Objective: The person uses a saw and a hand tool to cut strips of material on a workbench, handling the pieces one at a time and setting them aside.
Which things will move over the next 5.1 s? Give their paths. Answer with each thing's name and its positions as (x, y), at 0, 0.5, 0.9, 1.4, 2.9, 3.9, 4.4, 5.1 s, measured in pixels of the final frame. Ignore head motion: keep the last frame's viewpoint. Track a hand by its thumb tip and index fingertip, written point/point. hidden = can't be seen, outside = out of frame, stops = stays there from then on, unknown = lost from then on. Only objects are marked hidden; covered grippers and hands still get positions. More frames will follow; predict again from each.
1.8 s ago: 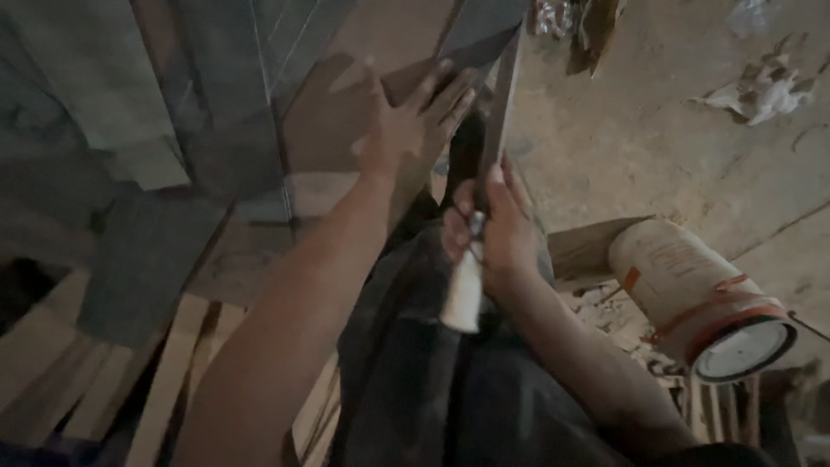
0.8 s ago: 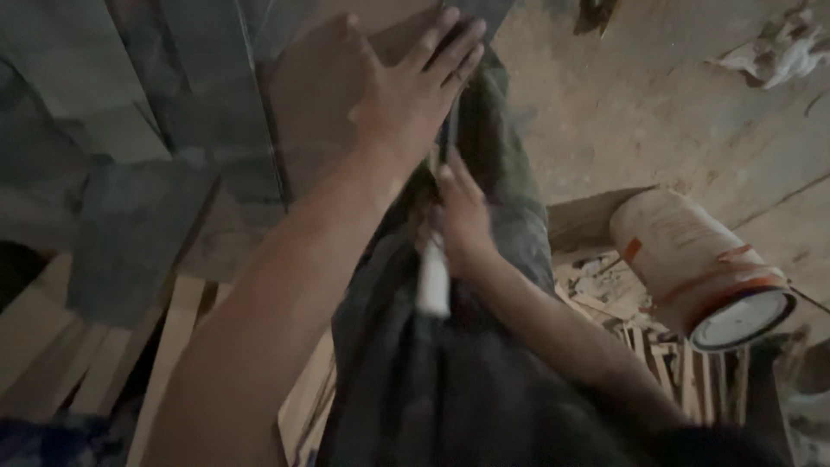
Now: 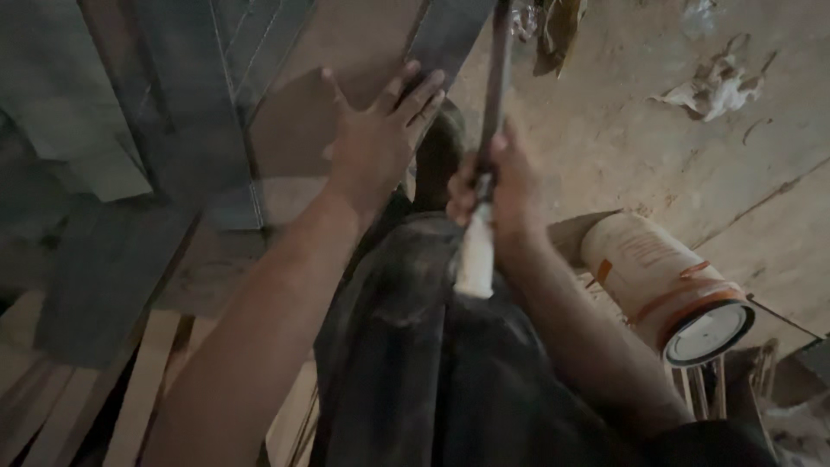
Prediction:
metal file with white handle: (489, 149) (488, 144) (477, 159) (589, 184) (571, 53) outside outside outside
dark gray laminate strip: (450, 39) (452, 30) (455, 5) (339, 22) outside stops
dark gray laminate strip: (201, 104) (201, 104) (201, 104) (201, 104) (214, 172) outside stops
left hand: (375, 166)/(438, 92) (384, 164)/(435, 103) (399, 164)/(422, 111) (314, 174)/(275, 135) (232, 277)/(287, 205) (361, 112)/(306, 64) (360, 112)/(306, 64) (359, 112)/(307, 71)
right hand: (486, 145)/(473, 135) (473, 124)/(451, 142) (486, 167)/(482, 148) (578, 165)/(573, 166) (536, 90)/(539, 95) outside outside outside

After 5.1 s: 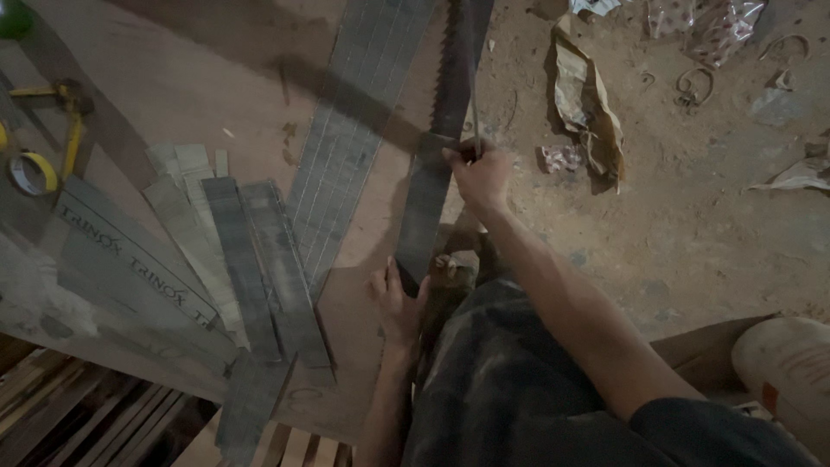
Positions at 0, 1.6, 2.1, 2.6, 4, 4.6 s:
metal file with white handle: (476, 130) hidden (480, 164) (473, 153) (475, 154) (458, 204)
dark gray laminate strip: (425, 211) (400, 271) (410, 251) (411, 247) (408, 237) (403, 223)
left hand: (429, 279)/(392, 261) (399, 365)/(384, 355) (399, 358)/(386, 350) (401, 354)/(390, 347) (423, 212)/(438, 182) (418, 204)/(436, 168)

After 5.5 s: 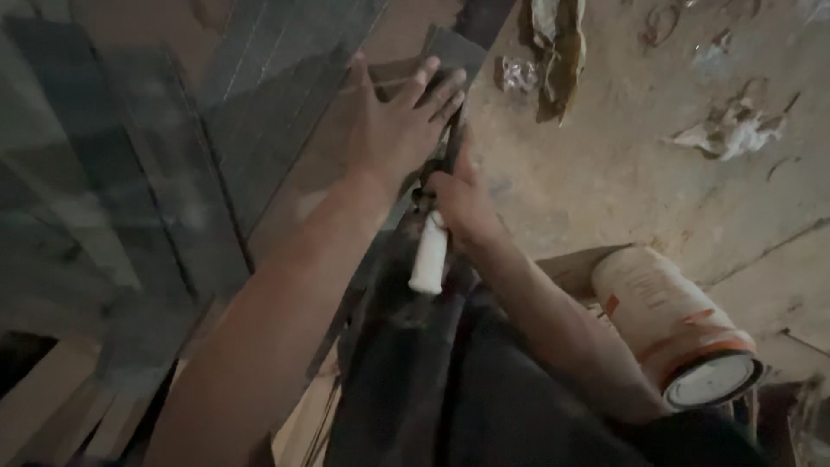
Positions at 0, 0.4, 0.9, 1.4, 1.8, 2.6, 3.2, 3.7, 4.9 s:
metal file with white handle: (447, 169) (447, 199) (463, 175) (477, 120) (482, 113) (479, 197) (455, 252) (411, 252) (427, 288)
dark gray laminate strip: (415, 162) (414, 167) (418, 150) (418, 157) (423, 121) (434, 102) (438, 104) (443, 119) (442, 141)
left hand: (415, 133)/(458, 90) (419, 126)/(463, 80) (435, 92)/(471, 55) (442, 98)/(470, 58) (388, 196)/(404, 174) (411, 219)/(436, 138) (380, 184)/(438, 145) (408, 194)/(450, 132) (387, 177)/(445, 128)
right hand: (438, 187)/(473, 113) (431, 222)/(453, 154) (443, 192)/(474, 141) (447, 120)/(505, 75) (452, 103)/(505, 67) (484, 182)/(481, 145) (447, 238)/(449, 206) (410, 257)/(407, 236) (407, 301)/(425, 249)

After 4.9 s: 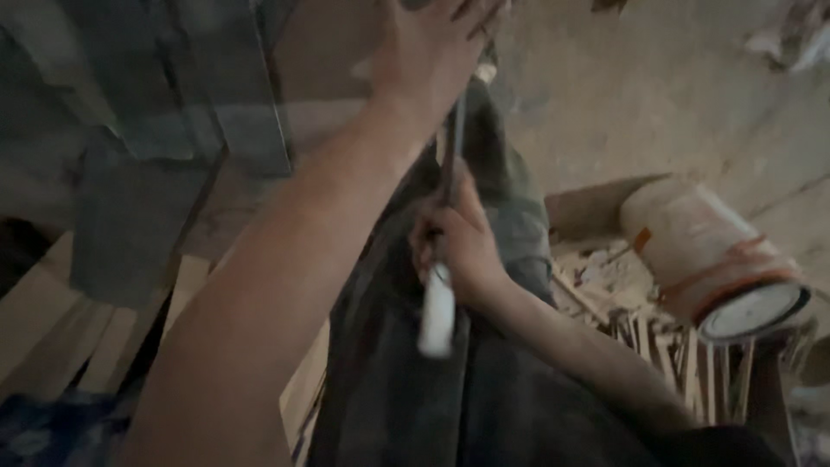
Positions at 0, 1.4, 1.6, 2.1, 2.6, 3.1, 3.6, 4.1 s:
metal file with white handle: (449, 201) (639, 152) (632, 154) (643, 192) outside outside outside outside
dark gray laminate strip: (486, 19) outside outside outside stops
dark gray laminate strip: (240, 71) (240, 71) (240, 71) outside (361, 8) (457, 13) (464, 17) (468, 13)
left hand: (412, 63)/outside (122, 145)/outside (145, 106)/(19, 59) (166, 115)/(92, 93) (362, 183)/(298, 133) (410, 143)/(353, 92) (423, 151)/(364, 108) (424, 153)/(368, 106)
right hand: (425, 213)/(450, 157) (646, 165)/(633, 172) (624, 171)/(638, 158) (636, 201)/(653, 173) (739, 103)/(724, 133) outside outside outside

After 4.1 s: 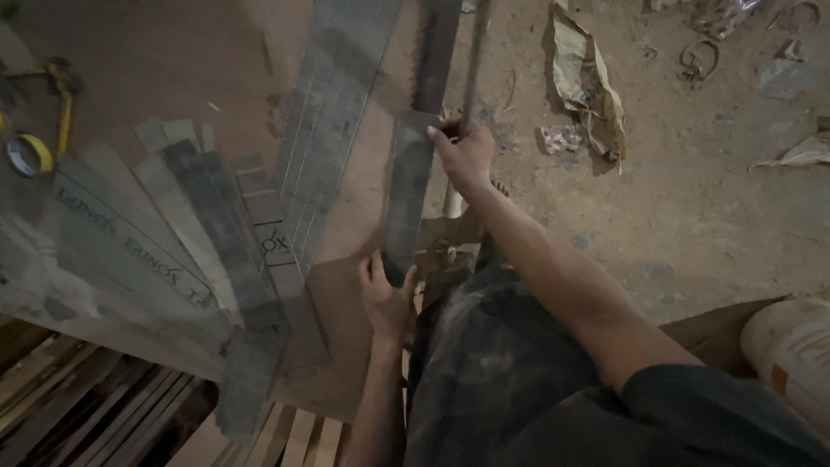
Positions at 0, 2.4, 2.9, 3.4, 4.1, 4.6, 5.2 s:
metal file with white handle: (468, 110) hidden hidden hidden (459, 120) (455, 124) (441, 145)
dark gray laminate strip: (409, 195) (368, 261) (366, 259) (376, 253) (389, 192) (395, 183) (388, 176)
left hand: (415, 270)/(378, 251) (385, 328)/(373, 314) (383, 328)/(372, 315) (384, 328)/(380, 317) (387, 318)/(384, 292) (407, 191)/(412, 152) (412, 178)/(416, 132)

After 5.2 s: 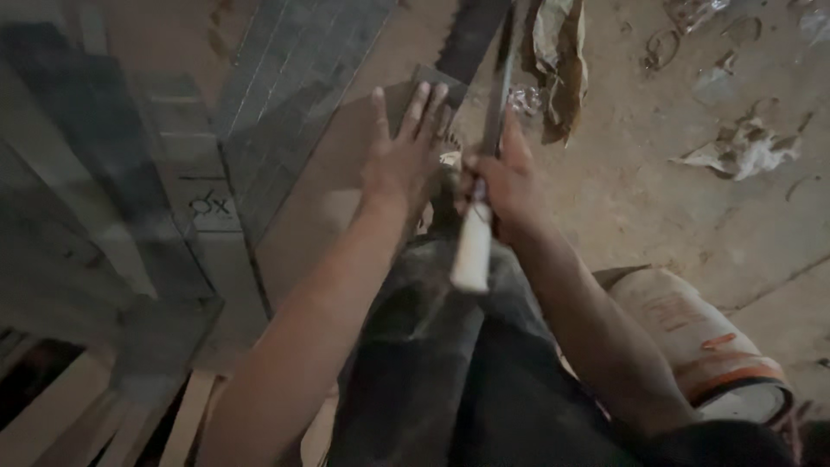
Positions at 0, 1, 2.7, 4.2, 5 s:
metal file with white handle: (490, 143) (471, 185) (477, 162) (438, 241) (447, 297)
dark gray laminate strip: (409, 162) (420, 176) (427, 199) (441, 153) (439, 162)
left hand: (428, 162)/(449, 103) (409, 188)/(461, 110) (428, 153)/(470, 109) (391, 222)/(443, 168) (374, 221)/(446, 157)
right hand: (466, 155)/(498, 96) (450, 199)/(469, 140) (448, 156)/(494, 116) (450, 236)/(445, 213) (439, 275)/(428, 250)

